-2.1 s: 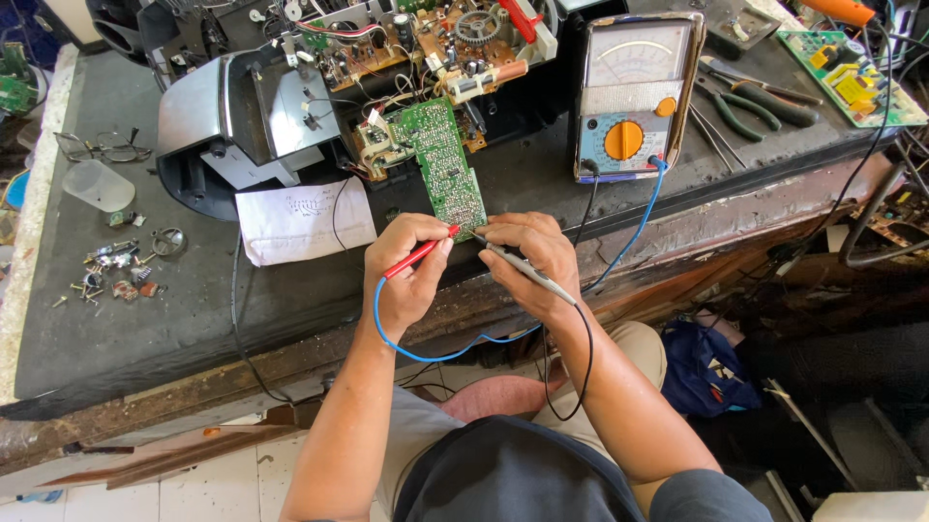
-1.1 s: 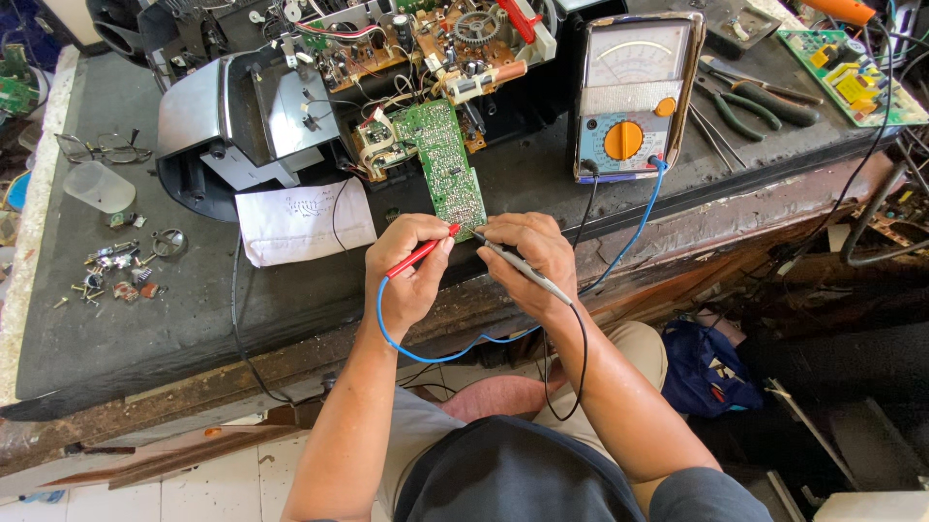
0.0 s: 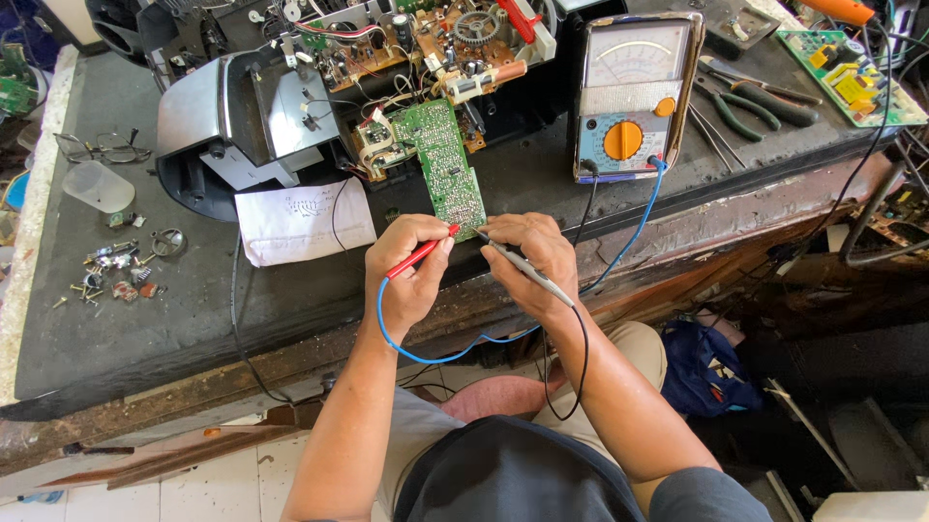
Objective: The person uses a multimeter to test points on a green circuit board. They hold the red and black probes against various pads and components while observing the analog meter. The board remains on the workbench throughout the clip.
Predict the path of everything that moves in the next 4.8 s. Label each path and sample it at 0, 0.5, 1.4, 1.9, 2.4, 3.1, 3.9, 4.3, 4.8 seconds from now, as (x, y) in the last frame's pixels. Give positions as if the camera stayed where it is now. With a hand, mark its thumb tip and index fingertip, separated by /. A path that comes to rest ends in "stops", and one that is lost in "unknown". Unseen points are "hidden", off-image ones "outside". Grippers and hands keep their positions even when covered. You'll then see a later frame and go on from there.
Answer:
grey multimeter probe with black lead: (525, 270) (527, 271) (526, 271) (525, 271) (527, 268) (541, 247) (541, 226) stops
right hand: (480, 248)/(488, 238) (481, 247)/(489, 238) (482, 247)/(490, 237) (483, 243)/(489, 234) (482, 244)/(489, 235) (496, 233)/(504, 221) (492, 224)/(493, 214) stops

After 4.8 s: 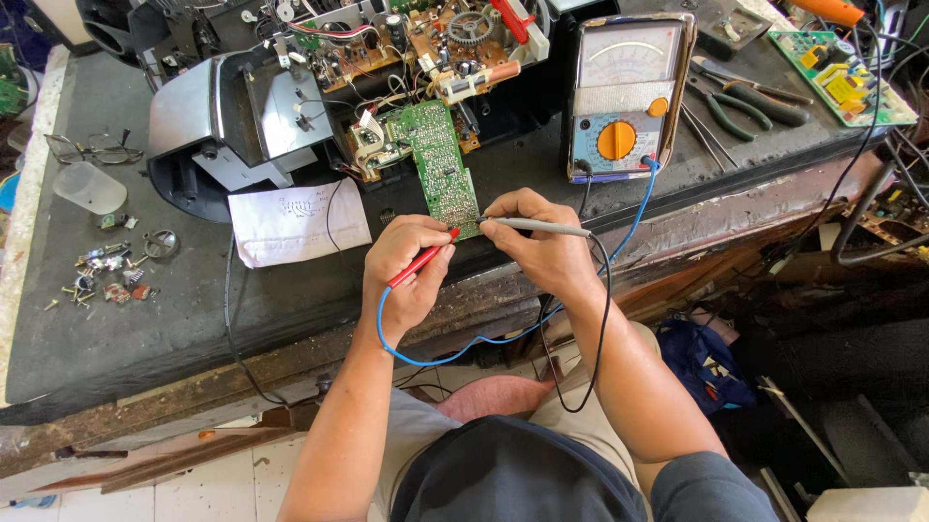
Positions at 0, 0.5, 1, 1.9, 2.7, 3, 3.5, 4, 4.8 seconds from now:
grey multimeter probe with black lead: (534, 225) (540, 228) (532, 251) stops

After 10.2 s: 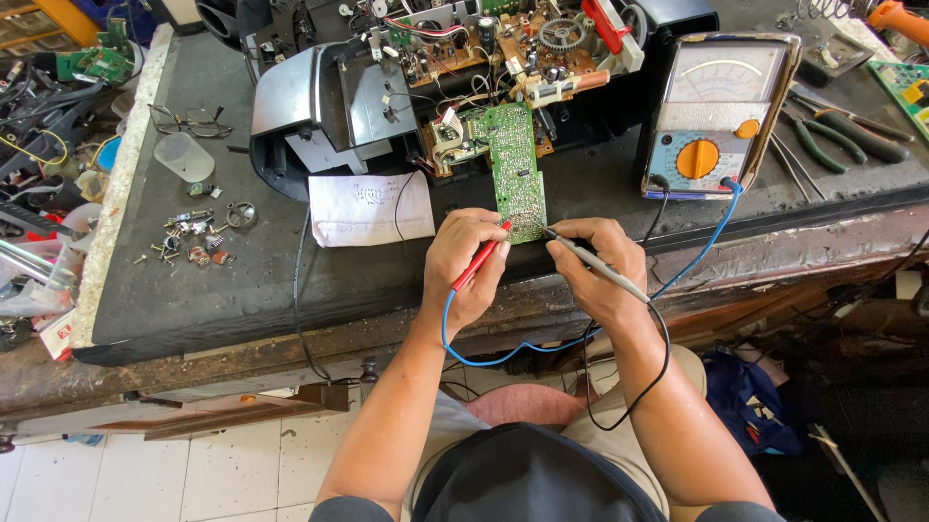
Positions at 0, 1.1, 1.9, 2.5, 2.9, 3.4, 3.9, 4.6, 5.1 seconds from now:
red multimeter probe with blue lead: (478, 260) (478, 259) (482, 260) (487, 259) (490, 260) (486, 259) (491, 269) stops
left hand: (508, 239)/(504, 239) (507, 243)/(502, 238) (513, 247)/(509, 246) (515, 243)/(512, 245) (518, 245)/(516, 246) (513, 243)/(512, 246) (518, 250)/(515, 253) stops
right hand: (555, 240)/(563, 228) (553, 250)/(562, 236) (548, 253)/(556, 238) (548, 254)/(558, 242) (547, 257)/(557, 247) (552, 254)/(559, 244) (558, 244)/(567, 228) (550, 248)/(559, 230) (550, 244)/(555, 227)

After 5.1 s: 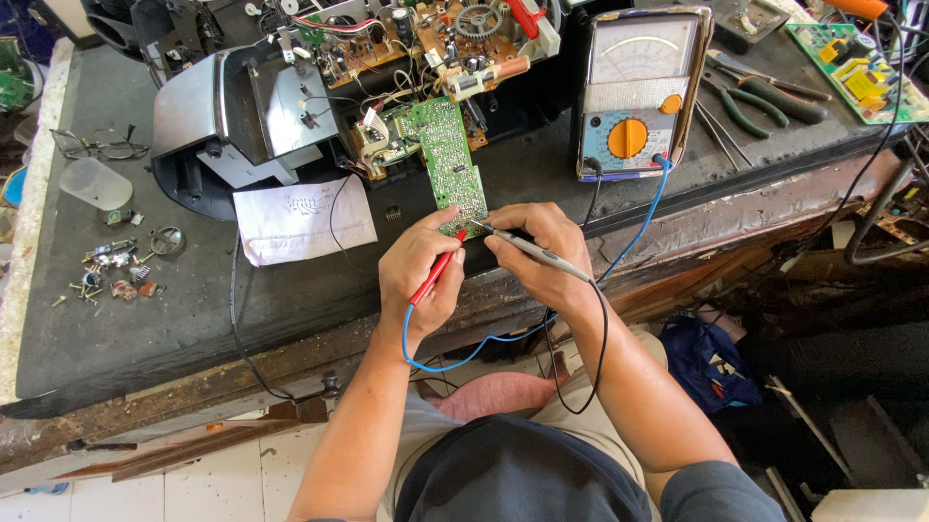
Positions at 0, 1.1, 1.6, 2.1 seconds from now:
grey multimeter probe with black lead: (536, 252) (529, 256) (535, 269) (535, 271)

